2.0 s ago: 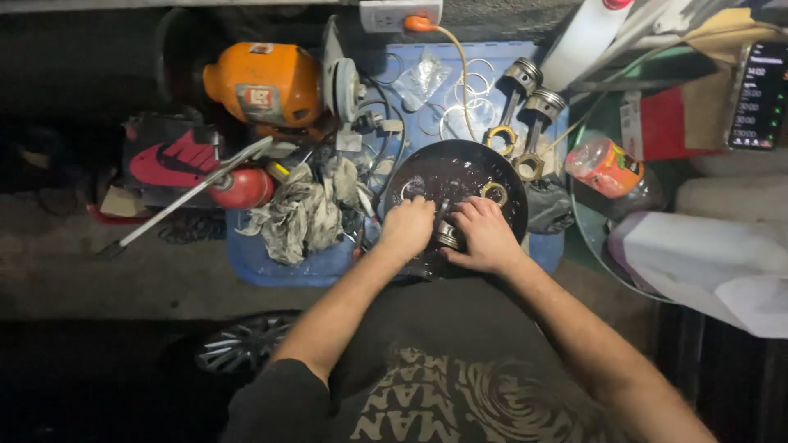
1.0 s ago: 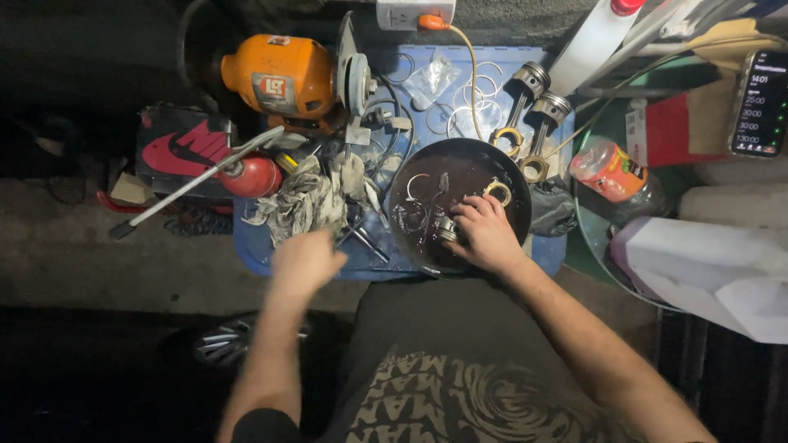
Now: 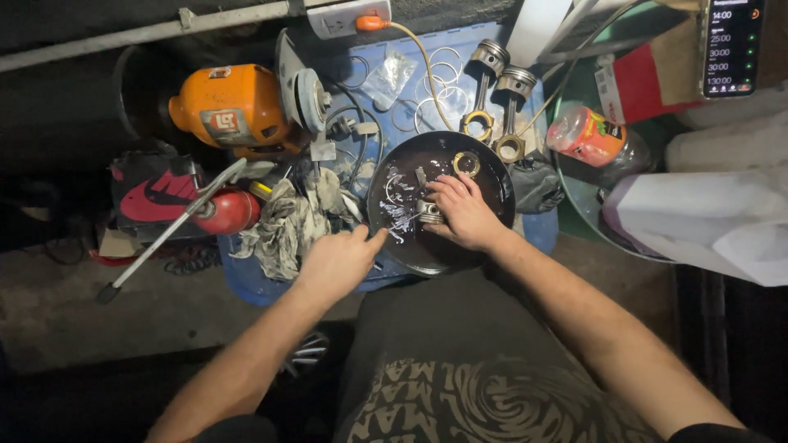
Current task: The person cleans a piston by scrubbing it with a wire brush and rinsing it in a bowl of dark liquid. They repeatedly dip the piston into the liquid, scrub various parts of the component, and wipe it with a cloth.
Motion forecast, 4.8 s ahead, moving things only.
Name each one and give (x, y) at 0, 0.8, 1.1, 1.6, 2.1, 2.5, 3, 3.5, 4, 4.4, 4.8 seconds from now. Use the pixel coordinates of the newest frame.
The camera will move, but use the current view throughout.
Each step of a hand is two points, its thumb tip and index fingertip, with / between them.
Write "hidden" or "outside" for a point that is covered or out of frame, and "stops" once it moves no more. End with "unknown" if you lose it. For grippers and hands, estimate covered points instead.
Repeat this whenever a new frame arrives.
red-handled screwdriver: (382, 234) (402, 235) (403, 237) (401, 241) (401, 235) (398, 222) (405, 240) (404, 242) (392, 234) (388, 235) (382, 239)
left hand: (369, 256)/(382, 233) (396, 255)/(401, 238) (395, 255)/(400, 238) (392, 263)/(400, 242) (392, 252)/(397, 236) (393, 225)/(386, 237) (398, 262)/(404, 242) (395, 265)/(403, 245) (383, 265)/(390, 237) (380, 263)/(383, 235) (375, 264)/(378, 241)
right hand: (423, 230)/(429, 200) (424, 229)/(431, 201) (426, 228)/(433, 200) (426, 231)/(432, 201) (426, 230)/(433, 201) (428, 231)/(433, 201) (425, 228)/(432, 202) (426, 230)/(434, 201) (432, 234)/(427, 203) (441, 229)/(428, 210) (443, 228)/(428, 208)

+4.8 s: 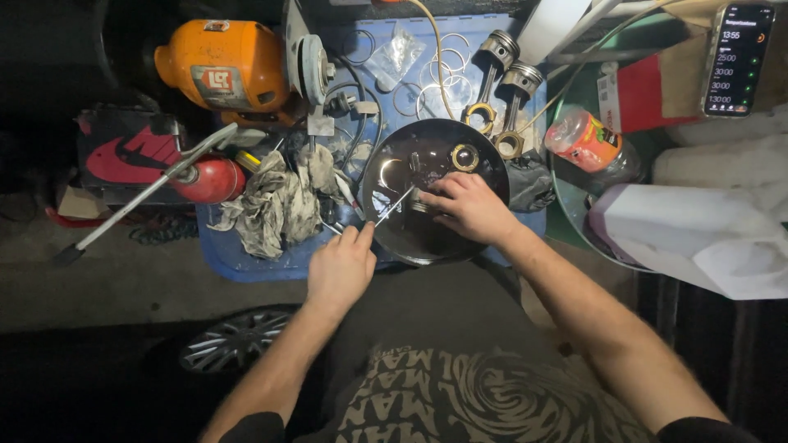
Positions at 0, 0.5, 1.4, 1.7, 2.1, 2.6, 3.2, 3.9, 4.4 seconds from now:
red-handled screwdriver: (376, 224) (386, 227) (395, 220) (391, 180) (390, 188) (392, 192) (392, 202) (381, 203) (394, 210)
left hand: (366, 249)/(370, 226) (373, 248)/(381, 229) (392, 240)/(387, 238) (390, 169)/(383, 170) (398, 186)/(373, 179) (393, 193)/(372, 189) (391, 200)/(376, 206) (387, 201)/(364, 208) (397, 210)/(377, 217)

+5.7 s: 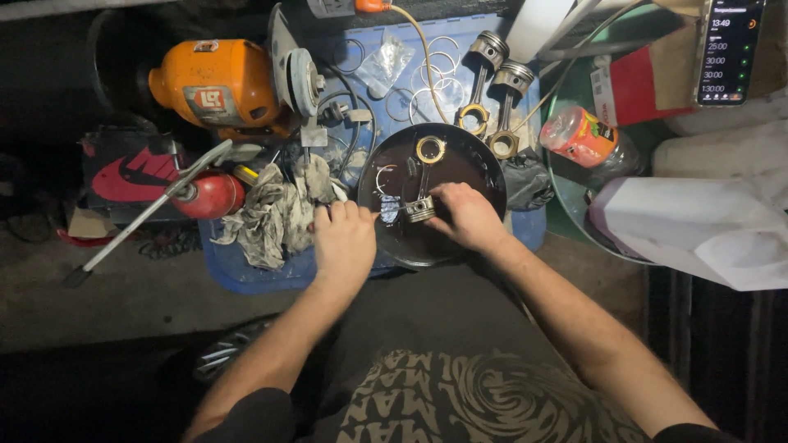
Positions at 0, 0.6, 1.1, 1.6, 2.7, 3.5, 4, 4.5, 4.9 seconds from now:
piston with connecting rod: (424, 186) (426, 188) (427, 189) (426, 188) (426, 188) (443, 205) stops
red-handled screwdriver: (376, 214) (391, 223) (393, 223) (392, 210) (343, 188) (348, 210) hidden hidden hidden
small wire brush: (411, 175) (411, 175) (411, 175) (411, 175) (411, 175) (410, 181) (412, 197) (422, 208) (411, 192)
left hand: (374, 213)/(357, 219) (376, 247)/(392, 226) (378, 244)/(395, 222) (372, 219)/(391, 206) (347, 202)/(341, 195) (413, 185)/(404, 177) (416, 194)/(402, 195) (429, 195)/(418, 201) (415, 177)/(399, 184)
right hand: (431, 223)/(432, 194) (423, 230)/(415, 180) (424, 230)/(417, 176) (425, 228)/(415, 176) (434, 227)/(432, 171) (428, 242)/(449, 215) (421, 233)/(460, 176) (427, 228)/(457, 181) (431, 228)/(457, 180)

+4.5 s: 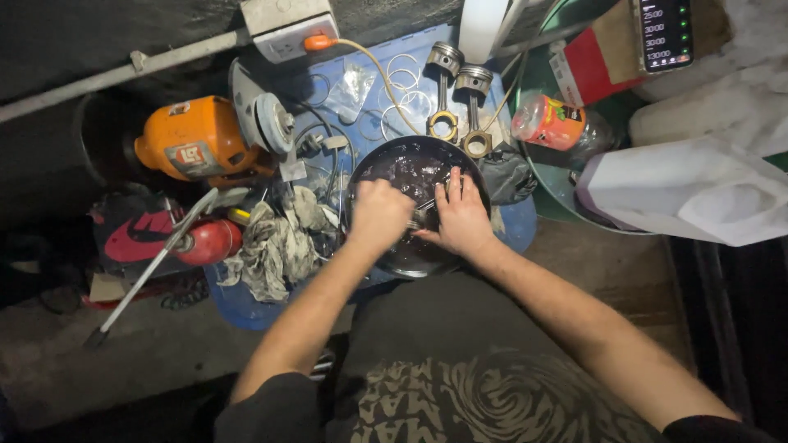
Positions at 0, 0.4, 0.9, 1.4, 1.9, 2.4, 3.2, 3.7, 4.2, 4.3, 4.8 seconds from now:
small wire brush: (409, 218) (396, 205) (399, 211) (390, 212) (400, 217) (395, 210) (412, 219) (399, 204) (385, 198) (378, 198) (372, 200)
left hand: (413, 204)/(403, 212) (397, 190)/(382, 199) (397, 194)/(390, 204) (388, 199)/(376, 206) (404, 203)/(390, 212) (393, 194)/(381, 202) (420, 207)/(405, 215) (401, 189)/(387, 197) (388, 193)/(375, 204) (382, 196)/(369, 211) (403, 228)/(382, 209)
right hand: (419, 236)/(440, 186) (423, 236)/(439, 185) (424, 241)/(441, 190) (426, 238)/(441, 189) (425, 239)/(439, 188) (426, 239)/(441, 188) (427, 241)/(442, 190) (426, 238)/(443, 189) (438, 239)/(439, 188) (442, 213)/(441, 190) (447, 210)/(454, 203)

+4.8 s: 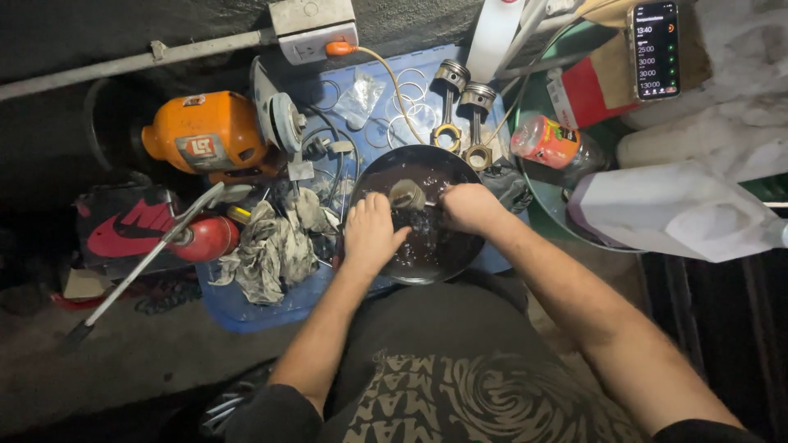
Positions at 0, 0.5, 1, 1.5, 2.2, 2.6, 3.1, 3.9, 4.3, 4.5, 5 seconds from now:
small wire brush: (376, 203) (405, 178) (400, 183) (403, 186) (403, 178) (388, 164) (395, 162) (394, 171) (392, 167) (382, 169) (376, 172)
left hand: (404, 232)/(385, 212) (405, 197)/(392, 189) (404, 200)/(389, 193) (401, 229)/(407, 198) (410, 225)/(395, 188) (407, 185)/(388, 176) (411, 185)/(391, 171) (405, 192)/(387, 181) (396, 181)/(390, 183) (388, 178)/(385, 183) (386, 182)/(380, 189)
right hand: (446, 218)/(453, 212) (447, 223)/(447, 209) (445, 217)/(442, 205) (443, 213)/(441, 203) (437, 223)/(439, 212) (422, 218)/(420, 206) (424, 217)/(417, 207) (420, 222)/(416, 212) (427, 222)/(426, 209) stops

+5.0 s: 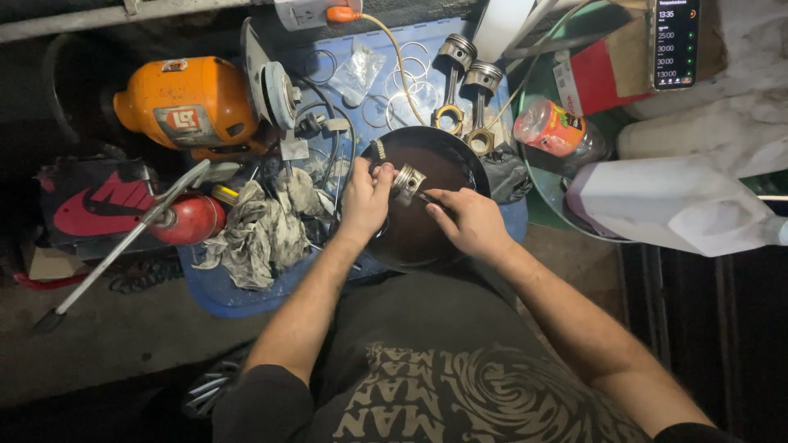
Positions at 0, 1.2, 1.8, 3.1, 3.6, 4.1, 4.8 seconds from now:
small wire brush: (377, 154) (384, 157) (395, 190) (379, 176) (388, 179) (383, 182) (398, 185)
left hand: (388, 165)/(380, 171) (393, 186)/(379, 174) (422, 202)/(411, 208) (381, 186)/(369, 192) (381, 190)/(377, 195) (374, 182)/(363, 187) (403, 176)/(386, 179)
right hand: (431, 206)/(432, 194) (475, 191)/(425, 192) (456, 192)/(433, 187) (445, 199)/(435, 186) (395, 211)/(416, 176) (399, 213)/(418, 185) (409, 224)/(426, 195)

